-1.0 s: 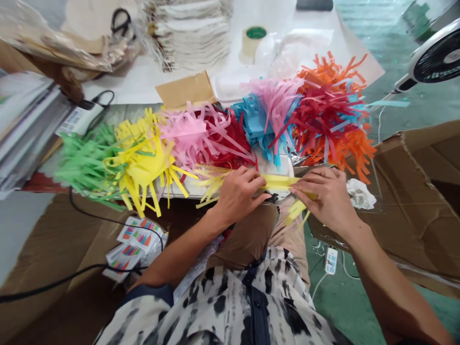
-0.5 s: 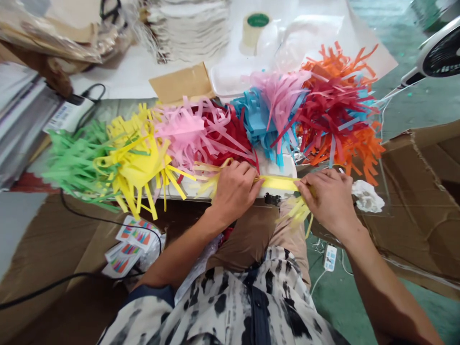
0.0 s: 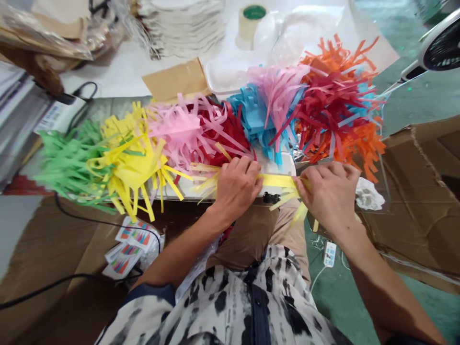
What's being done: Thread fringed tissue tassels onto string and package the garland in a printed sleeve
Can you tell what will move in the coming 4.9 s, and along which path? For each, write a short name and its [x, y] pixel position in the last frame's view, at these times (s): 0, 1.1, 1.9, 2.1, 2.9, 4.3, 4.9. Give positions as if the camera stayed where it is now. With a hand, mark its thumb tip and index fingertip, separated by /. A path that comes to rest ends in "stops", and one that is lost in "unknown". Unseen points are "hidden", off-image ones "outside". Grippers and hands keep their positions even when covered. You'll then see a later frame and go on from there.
yellow fringed tissue tassel: [277, 180] [287, 181] [279, 178] [282, 180] [275, 178] stops
left hand: [259, 175]/[258, 169] [274, 182]/[273, 183] [261, 172]/[256, 171] [272, 182]/[279, 182] [266, 175]/[262, 175] [256, 169]/[253, 167] [263, 167]/[265, 169]
right hand: [300, 177]/[305, 178] [296, 189]/[292, 187] [300, 178]/[302, 178] [299, 184]/[285, 185] [285, 182]/[284, 181] [296, 178]/[296, 180] [297, 176]/[298, 173]

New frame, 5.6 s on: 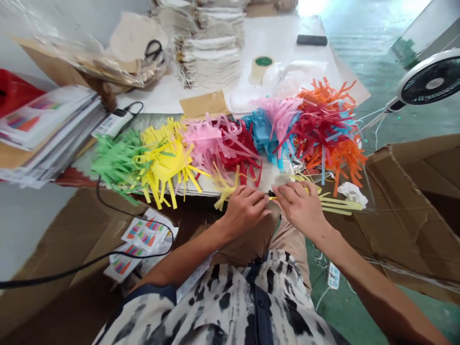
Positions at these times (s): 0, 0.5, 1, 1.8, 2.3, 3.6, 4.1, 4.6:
yellow fringed tissue tassel: [272, 197] [261, 200] [252, 214] [221, 185] [216, 183] [248, 186] [250, 191] [256, 195]
left hand: [270, 207]/[269, 197] [265, 202]/[266, 196] [266, 200]/[258, 201] [228, 163]/[226, 167] [225, 161]/[228, 162] [266, 182]/[264, 185] [269, 185]/[268, 189] [275, 190]/[274, 192]
right hand: [277, 197]/[269, 191] [279, 199]/[270, 196] [264, 184]/[259, 185] [236, 99]/[237, 104] [243, 114]/[243, 111] [267, 175]/[272, 173] [272, 181]/[275, 181] [278, 190]/[278, 186]

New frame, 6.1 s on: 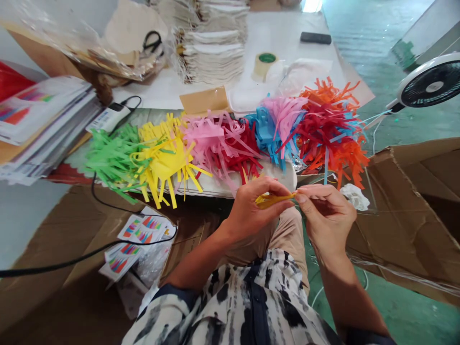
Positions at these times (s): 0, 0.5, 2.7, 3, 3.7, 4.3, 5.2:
yellow fringed tissue tassel: [270, 199] [270, 196] [292, 99] stops
yellow fringed tissue tassel: hidden hidden [168, 157] [163, 154] [143, 157] [156, 161] [218, 145]
left hand: [295, 205]/[290, 198] [295, 200]/[283, 190] [163, 174]/[165, 176] [160, 168]/[160, 168] [137, 173]/[139, 169] [168, 175]/[161, 173] [151, 158]/[153, 166]

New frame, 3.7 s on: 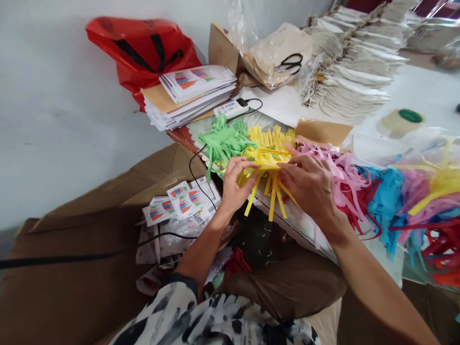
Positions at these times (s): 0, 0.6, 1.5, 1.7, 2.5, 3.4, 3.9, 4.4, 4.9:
yellow fringed tissue tassel: [267, 161] [267, 167] outside outside outside [386, 278] [393, 278] [381, 271] [380, 269]
left hand: [260, 174]/[257, 169] [264, 182]/[257, 176] [278, 167]/[263, 170] [338, 186]/[321, 179] outside [371, 290]/[381, 282] [371, 272]/[369, 269] [360, 251]/[353, 245] [362, 248]/[367, 239]
right hand: [283, 169]/[279, 165] [278, 174]/[277, 175] unknown

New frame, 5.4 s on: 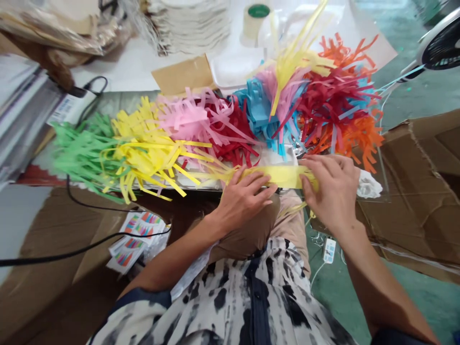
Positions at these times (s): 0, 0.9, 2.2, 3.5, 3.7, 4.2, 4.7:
yellow fringed tissue tassel: [282, 176] [273, 176] [275, 184] stops
left hand: [268, 200]/[276, 188] [254, 189]/[255, 190] [261, 195]/[268, 193] [258, 200]/[264, 189] [260, 201]/[269, 192] [262, 199]/[262, 189] [261, 189]/[258, 189]
right hand: [299, 179]/[294, 168] [290, 197]/[285, 187] [286, 197]/[283, 190] [293, 207]/[291, 190] [284, 209]/[281, 190] [291, 199]/[283, 192] [294, 191]/[290, 190]

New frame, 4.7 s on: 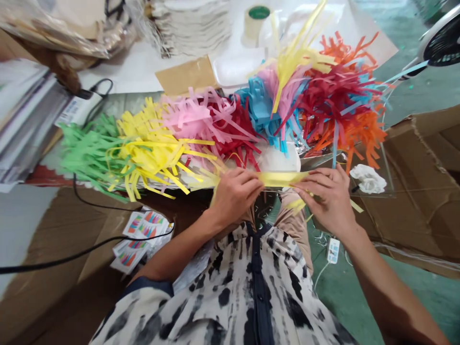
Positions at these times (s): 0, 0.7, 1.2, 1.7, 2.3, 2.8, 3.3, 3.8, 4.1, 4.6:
yellow fringed tissue tassel: [279, 179] [277, 177] [287, 178] [264, 177] [281, 176] [279, 175] stops
left hand: [264, 186]/[261, 186] [261, 175]/[265, 171] [264, 188]/[278, 184] [239, 183]/[247, 183] [269, 179]/[268, 180] [265, 173]/[259, 175] [271, 177]/[274, 174] [263, 179]/[264, 179] [266, 171]/[263, 174] [266, 172]/[261, 173]
right hand: [297, 187]/[293, 186] [293, 176]/[299, 169] [325, 196]/[313, 190] [294, 193]/[288, 183] [292, 183]/[289, 180] [297, 174]/[298, 176] [290, 180]/[282, 175] [298, 186]/[293, 178] [290, 177]/[286, 177] [292, 173]/[294, 175]

